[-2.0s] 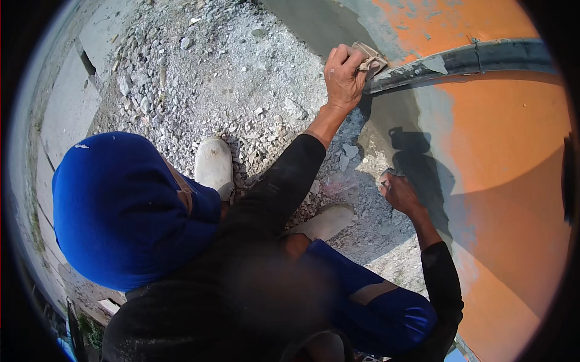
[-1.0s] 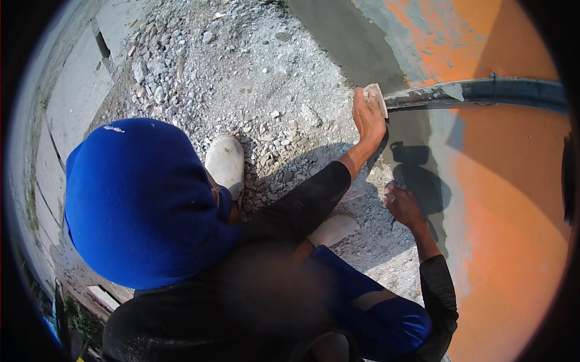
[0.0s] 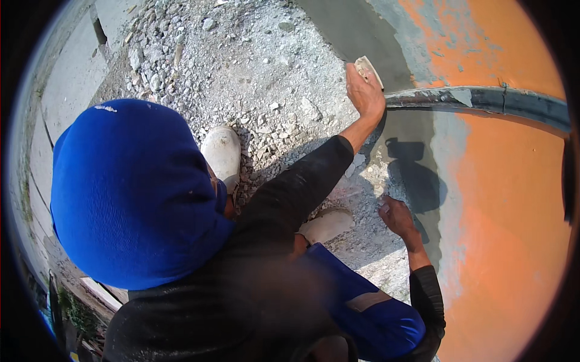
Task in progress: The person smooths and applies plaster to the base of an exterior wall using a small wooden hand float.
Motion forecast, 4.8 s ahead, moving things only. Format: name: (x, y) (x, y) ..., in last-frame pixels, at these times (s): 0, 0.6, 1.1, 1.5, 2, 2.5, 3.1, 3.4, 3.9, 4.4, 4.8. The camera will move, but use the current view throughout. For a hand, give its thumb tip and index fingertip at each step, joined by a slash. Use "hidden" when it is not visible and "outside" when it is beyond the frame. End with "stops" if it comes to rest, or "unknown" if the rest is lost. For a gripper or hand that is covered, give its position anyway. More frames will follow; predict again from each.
small wooden hand float: (367, 71) (356, 56) (364, 76) (361, 81) (374, 77) (362, 83) (374, 81) (367, 83) stops
small cement-covered trowel: (385, 204) (386, 195) (387, 190) (384, 189) stops
left hand: (367, 68)/(360, 69) (358, 60)/(350, 60) (375, 79)/(367, 74) (369, 84)/(363, 77) (369, 78)/(368, 73) (365, 83)/(361, 80) (376, 79)/(372, 76) (370, 82)/(368, 76) (369, 89)/(371, 79) (365, 91)/(367, 79) (367, 92)/(365, 81)
right hand: (381, 209)/(382, 201) (381, 204)/(385, 197) (378, 201)/(382, 195) (377, 197)/(381, 190) (378, 197)/(380, 189) (377, 196)/(380, 188) (380, 200)/(385, 194) (378, 201)/(382, 193) stops

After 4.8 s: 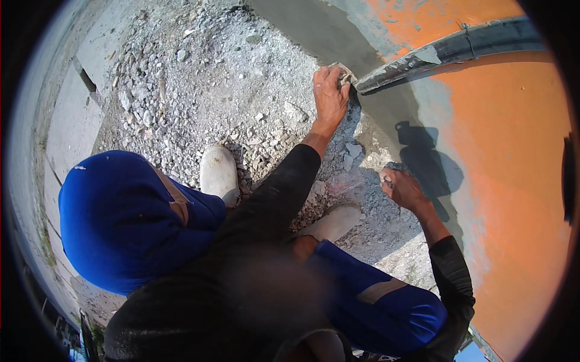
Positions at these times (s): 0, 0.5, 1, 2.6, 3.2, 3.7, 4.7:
small wooden hand float: (343, 74) (350, 67) (358, 60) (366, 62) (363, 58) (360, 59) (366, 51)
left hand: (349, 83)/(344, 72) (351, 77)/(347, 66) (361, 70)/(355, 61) (371, 72)/(364, 61) (368, 66)/(366, 58) (368, 65)/(364, 56) (372, 62)/(366, 56)

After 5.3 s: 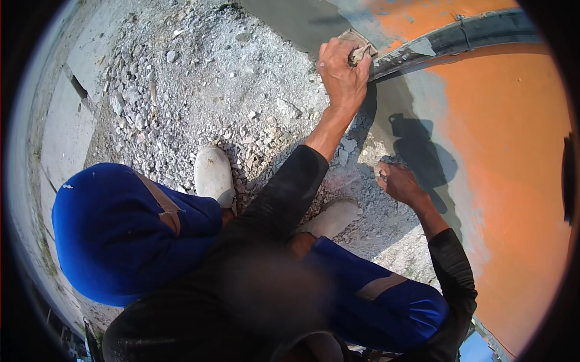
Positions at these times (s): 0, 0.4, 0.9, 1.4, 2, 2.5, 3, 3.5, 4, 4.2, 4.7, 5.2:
small wooden hand float: (360, 47) (348, 60) (358, 52) (348, 60) (345, 61) (319, 71) (335, 77) (332, 68) (321, 45) (275, 17) (264, 10) (285, 26)
left hand: (363, 58)/(356, 52) (357, 63)/(351, 59) (360, 60)/(354, 54) (357, 62)/(352, 57) (357, 66)/(350, 60) (324, 74)/(318, 71) (330, 70)/(324, 70) (326, 60)/(318, 59) (318, 44)/(308, 44) (280, 17)/(271, 21) (261, 9)/(255, 13) (276, 23)/(271, 25)
right hand: (378, 182)/(380, 174) (376, 181)/(377, 171) (378, 181)/(379, 172) (377, 181)/(380, 175) (378, 181)/(382, 175) (379, 181)/(382, 174) (378, 184)/(381, 175) (378, 185)/(380, 176) (381, 182)/(382, 172) (379, 180)/(380, 170) (376, 171)/(377, 162) (378, 174)/(378, 163)

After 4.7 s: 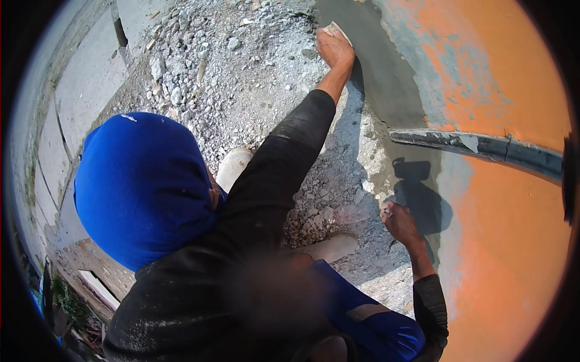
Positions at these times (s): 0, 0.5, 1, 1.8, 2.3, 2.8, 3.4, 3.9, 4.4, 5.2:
small wooden hand float: (337, 33) (349, 56) (332, 31) (336, 17) (327, 12) (332, 11) (332, 13) (338, 8) (327, 10) (350, 29)
left hand: (335, 32)/(327, 33) (343, 50)/(336, 50) (329, 32)/(325, 34) (333, 14)/(325, 13) (328, 14)/(321, 14) (330, 7)/(323, 7) (334, 9)/(327, 5) (336, 8)/(330, 5) (326, 12)/(320, 14) (346, 24)/(337, 22)

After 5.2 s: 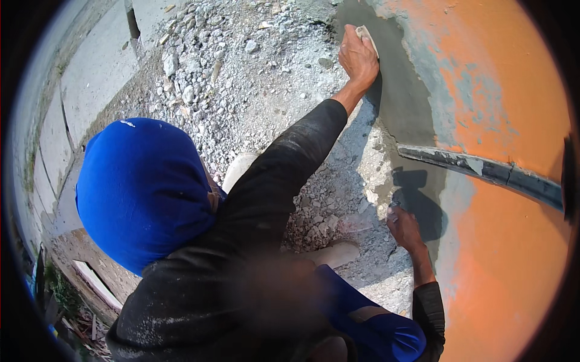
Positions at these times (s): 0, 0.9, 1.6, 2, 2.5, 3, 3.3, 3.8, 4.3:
small wooden hand float: (366, 39) (345, 34) (340, 32) (355, 13) (360, 50) (341, 28) (377, 26) (364, 43) (346, 33)
left hand: (363, 34)/(354, 31) (345, 39)/(339, 40) (343, 37)/(335, 36) (349, 19)/(342, 18) (358, 45)/(349, 44) (343, 32)/(336, 32) (373, 24)/(364, 19) (367, 45)/(357, 43) (348, 39)/(339, 38)

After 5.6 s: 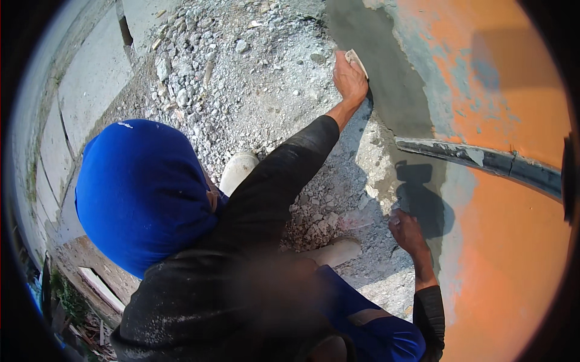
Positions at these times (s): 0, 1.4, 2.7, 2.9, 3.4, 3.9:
small wooden hand float: (356, 62) (340, 34) (377, 104) (359, 70) (361, 77) (370, 92)
small cement-covered trowel: (395, 215) (399, 214) (387, 244) (369, 245) (342, 245) (345, 243)
left hand: (351, 55)/(345, 51) (345, 42)/(336, 40) (374, 104)/(369, 97) (362, 79)/(355, 72) (358, 77)/(352, 72) (364, 84)/(358, 79)
right hand: (393, 223)/(395, 215) (394, 222)/(396, 213) (380, 243)/(383, 234) (363, 238)/(364, 236) (342, 232)/(342, 236) (343, 232)/(343, 235)

